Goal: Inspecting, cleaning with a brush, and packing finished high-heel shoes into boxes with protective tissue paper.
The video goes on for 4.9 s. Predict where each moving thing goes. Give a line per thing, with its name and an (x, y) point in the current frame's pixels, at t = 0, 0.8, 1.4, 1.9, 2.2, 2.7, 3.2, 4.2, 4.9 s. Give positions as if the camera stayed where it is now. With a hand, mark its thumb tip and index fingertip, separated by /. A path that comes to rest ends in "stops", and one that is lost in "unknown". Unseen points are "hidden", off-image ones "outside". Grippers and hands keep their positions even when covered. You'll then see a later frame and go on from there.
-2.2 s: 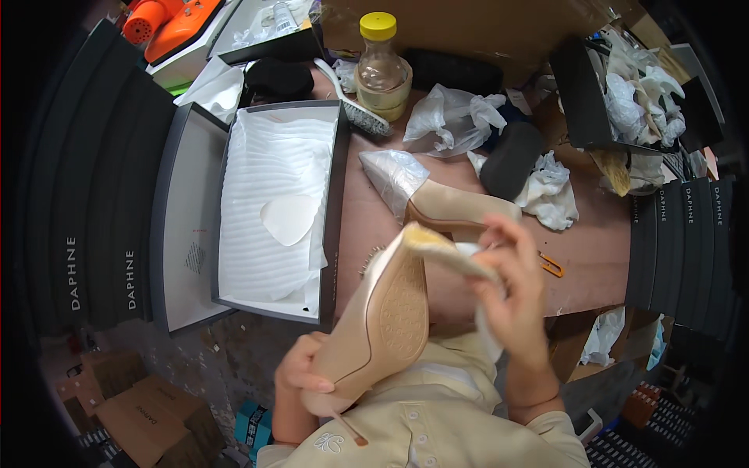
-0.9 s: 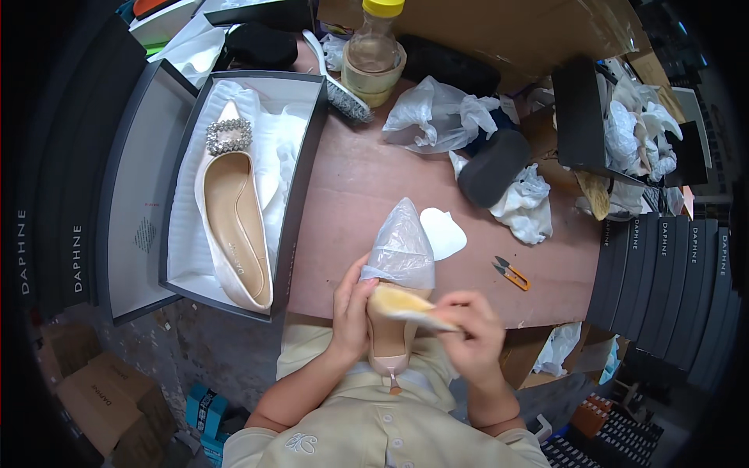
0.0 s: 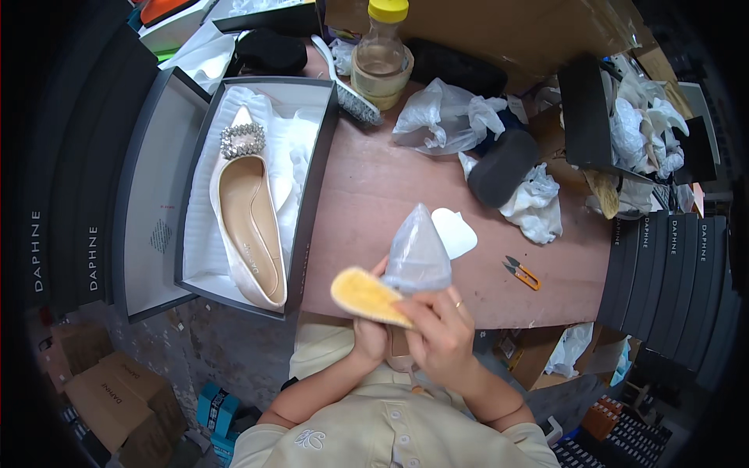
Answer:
satin high-heel shoe with jeweled buckle: (247, 213) (247, 213) (247, 213) (260, 290) (377, 258) (365, 258) (362, 267) stops
satin high-heel shoe with plastic-covered toe: (412, 271) (422, 264) (470, 251) (448, 237) stops
yellow crepe brush with white handle: (374, 298) (559, 215) stops
white teardrop-shaped pad: (454, 233) (454, 233) (454, 233) (454, 233) (454, 233) (465, 232) (500, 233) (500, 233) (493, 234)
white ribbed foam sheet: (208, 205) (208, 205) (208, 205) (208, 205) (208, 205) (208, 205) (241, 186) (248, 176) (216, 192)
left hand: (368, 283)/(394, 261) (360, 221)/(406, 207) (279, 303)/(260, 276) (286, 449)/(265, 452) (393, 339)/(381, 352) (362, 344)/(352, 324) (265, 212)/(268, 176) (250, 203)/(241, 198) (409, 110)/(401, 107)
right hand: (413, 317)/(406, 301) (491, 333)/(482, 289) (478, 340)/(499, 304) (432, 325)/(445, 311) (473, 257)/(485, 241) (474, 240)/(486, 234) (486, 172)/(495, 147) (416, 174)/(414, 161) (494, 251)/(510, 218)

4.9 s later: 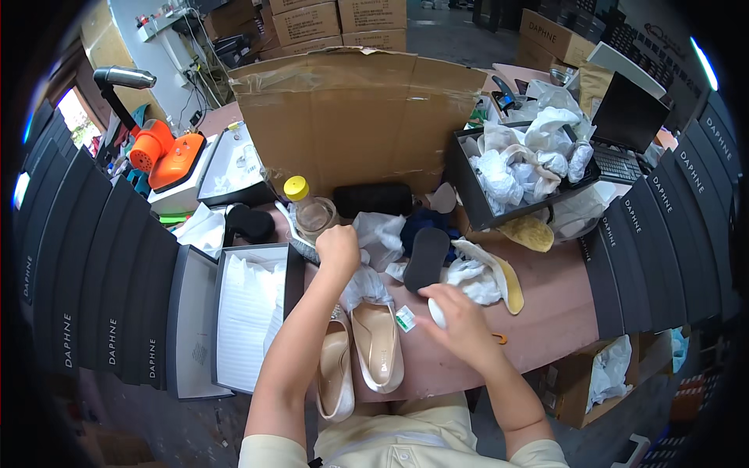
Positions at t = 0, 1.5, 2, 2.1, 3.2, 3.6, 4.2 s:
satin high-heel shoe with jeweled buckle: (335, 369) (335, 369) (335, 369) (335, 369) (380, 404) (374, 422) (362, 455)
satin high-heel shoe with plastic-covered toe: (374, 333) (374, 333) (405, 304) stops
translucent plastic bag: (377, 238) (270, 372) (259, 368) (251, 360) (328, 350) (315, 363) (327, 377)
left hand: (351, 243)/(344, 242) (267, 380)/(268, 355) (242, 376)/(235, 357) (239, 371)/(231, 355) (346, 377)/(360, 369) (348, 399)/(355, 380) (330, 415)/(346, 380)
right hand: (416, 326)/(423, 298) (317, 350)/(321, 348) (421, 358)/(438, 331) (404, 368)/(417, 337) (374, 463)/(387, 431) (368, 348)/(353, 328) (357, 422)/(339, 407)

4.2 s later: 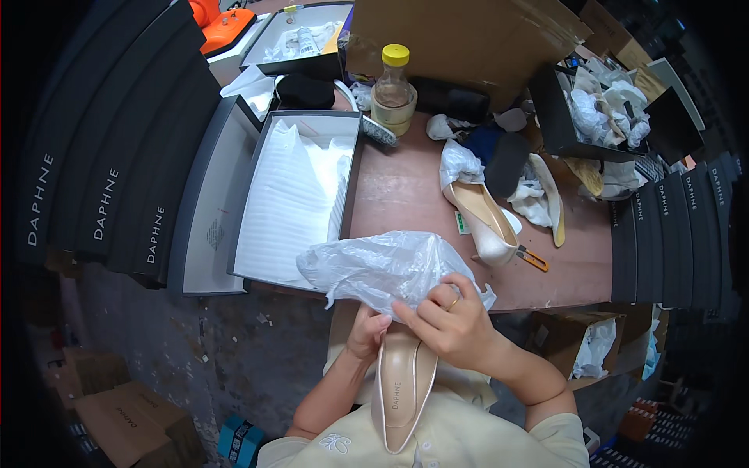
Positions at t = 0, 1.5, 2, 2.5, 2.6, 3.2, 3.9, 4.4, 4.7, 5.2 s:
satin high-heel shoe with jeweled buckle: (403, 374) (411, 376) (416, 367) (399, 371) (395, 357) (406, 342) (412, 332) (420, 225) (415, 233) (415, 233)
translucent plastic bag: (389, 269) (404, 271) (394, 263) (433, 271) (418, 279) (415, 264) (415, 240) (403, 176) (405, 173) (408, 167)
open gray shoe box: (297, 201) (297, 201) (297, 201) (297, 201) (297, 201) (297, 201) (297, 201) (297, 201) (324, 223) (327, 225)
white ribbed foam sheet: (284, 205) (284, 205) (284, 205) (284, 205) (284, 205) (284, 205) (284, 205) (284, 205) (319, 231) (289, 235)
left hand: (387, 318)/(402, 277) (427, 315)/(420, 284) (429, 307)/(427, 278) (407, 311)/(402, 269) (398, 307)/(398, 264) (398, 299)/(402, 266) (396, 281)/(394, 247) (324, 299)/(311, 278) (393, 315)/(386, 302) (284, 309)/(267, 305)
right hand: (421, 326)/(406, 305) (435, 335)/(447, 326) (440, 291)/(432, 245) (404, 316)/(390, 300) (421, 329)/(418, 312) (413, 292)/(400, 257) (410, 259)/(401, 233) (417, 175)/(401, 160) (356, 204)/(344, 175) (282, 191)/(298, 188)

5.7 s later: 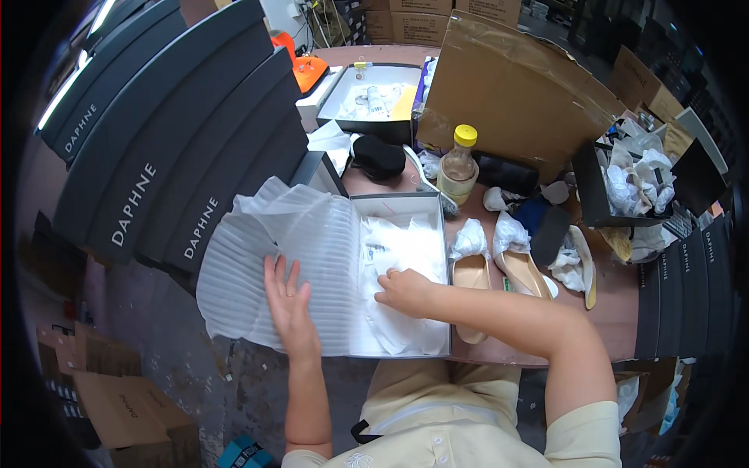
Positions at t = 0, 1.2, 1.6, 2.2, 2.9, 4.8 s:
satin high-heel shoe with jeweled buckle: (470, 284) (470, 284) (470, 284) (470, 284) (470, 284) (484, 330)
white ribbed foam sheet: (279, 271) (282, 251) stops
white tissue shoe bag: (396, 269) (400, 217) (442, 174) (440, 154) (370, 171) (439, 305)
white tissue shoe bag: hidden (430, 257) (518, 240) (529, 207) (561, 185) (561, 185)
left hand: (302, 283)/(282, 257) (375, 199)/(371, 198) (347, 212)/(343, 207) (396, 136)/(384, 120) (279, 162)/(284, 117) (430, 344)/(434, 316)
right hand: (396, 305)/(385, 297) (423, 221)/(409, 220) (523, 196)/(513, 197) (547, 180)/(552, 139) (489, 325)/(513, 280) (526, 345)/(487, 334)

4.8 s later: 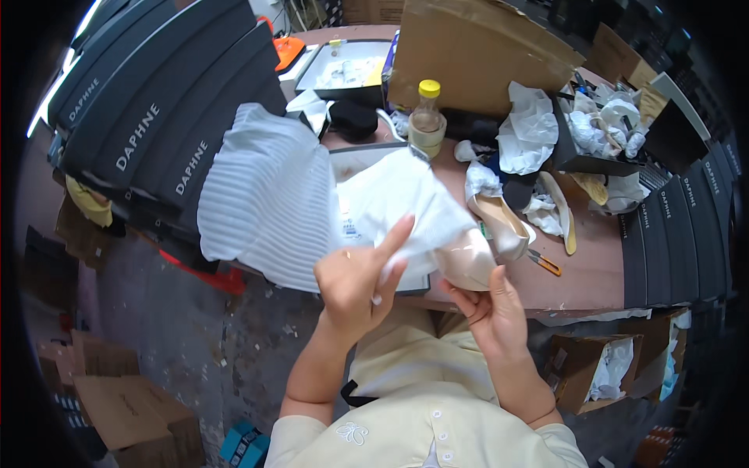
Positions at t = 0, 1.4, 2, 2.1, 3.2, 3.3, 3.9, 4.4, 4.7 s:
satin high-heel shoe with jeweled buckle: (456, 248) (371, 206) hidden hidden hidden hidden hidden hidden hidden
satin high-heel shoe with plastic-covered toe: (495, 214) (495, 214) (495, 214) (495, 214) (538, 247) (547, 254) (571, 282) (565, 289) (560, 315)
white ribbed foam sheet: (267, 199) (267, 199) (378, 209) (394, 223) stops
white tissue shoe bag: (404, 208) (357, 211) hidden hidden hidden hidden hidden hidden hidden
white tissue shoe bag: (528, 131) (528, 131) (528, 131) (529, 133) (432, 111) (438, 116) (494, 195) (503, 228) (544, 198)
left hand: (399, 250)/(400, 218) (338, 317)/(271, 302) (408, 290)/(401, 257) (419, 271)/(413, 241) (451, 159)/(442, 140) (473, 173)/(455, 153) (504, 248)/(505, 220) (506, 260)/(494, 235) (501, 190)/(521, 172)
right hand: (502, 266)/(463, 259) (359, 252)/(374, 232) (522, 145)/(527, 128) (541, 140)/(537, 124) (562, 295)/(568, 262) (578, 308)/(583, 270) (615, 323)/(604, 284) (616, 326)/(602, 284) (621, 347)/(606, 318)

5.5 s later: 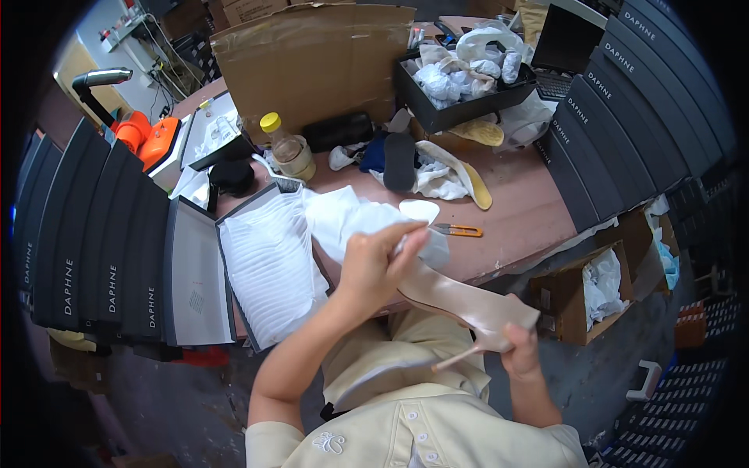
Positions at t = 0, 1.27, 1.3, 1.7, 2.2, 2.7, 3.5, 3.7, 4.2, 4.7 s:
white tissue shoe bag: (363, 228) (319, 185) (312, 185) (349, 219) (389, 254) (482, 252) (299, 249) (281, 251) (302, 263) (300, 265)
left hand: (421, 241)/(421, 226) (243, 147)/(263, 147) (238, 144)/(256, 145) (345, 201)/(336, 201) (376, 224)/(360, 203) (316, 241)/(297, 208) (336, 262)/(325, 239) (313, 290)/(310, 258) (299, 294)/(290, 264) (299, 293)/(287, 261)
right hand: (510, 324)/(492, 300) (385, 248)/(391, 236) (376, 249)/(387, 235) (387, 279)/(390, 255) (420, 341)/(411, 252) (453, 234)/(423, 200) (189, 220)/(206, 227) (222, 218)/(232, 219) (258, 236)/(273, 213) (251, 235)/(267, 213)

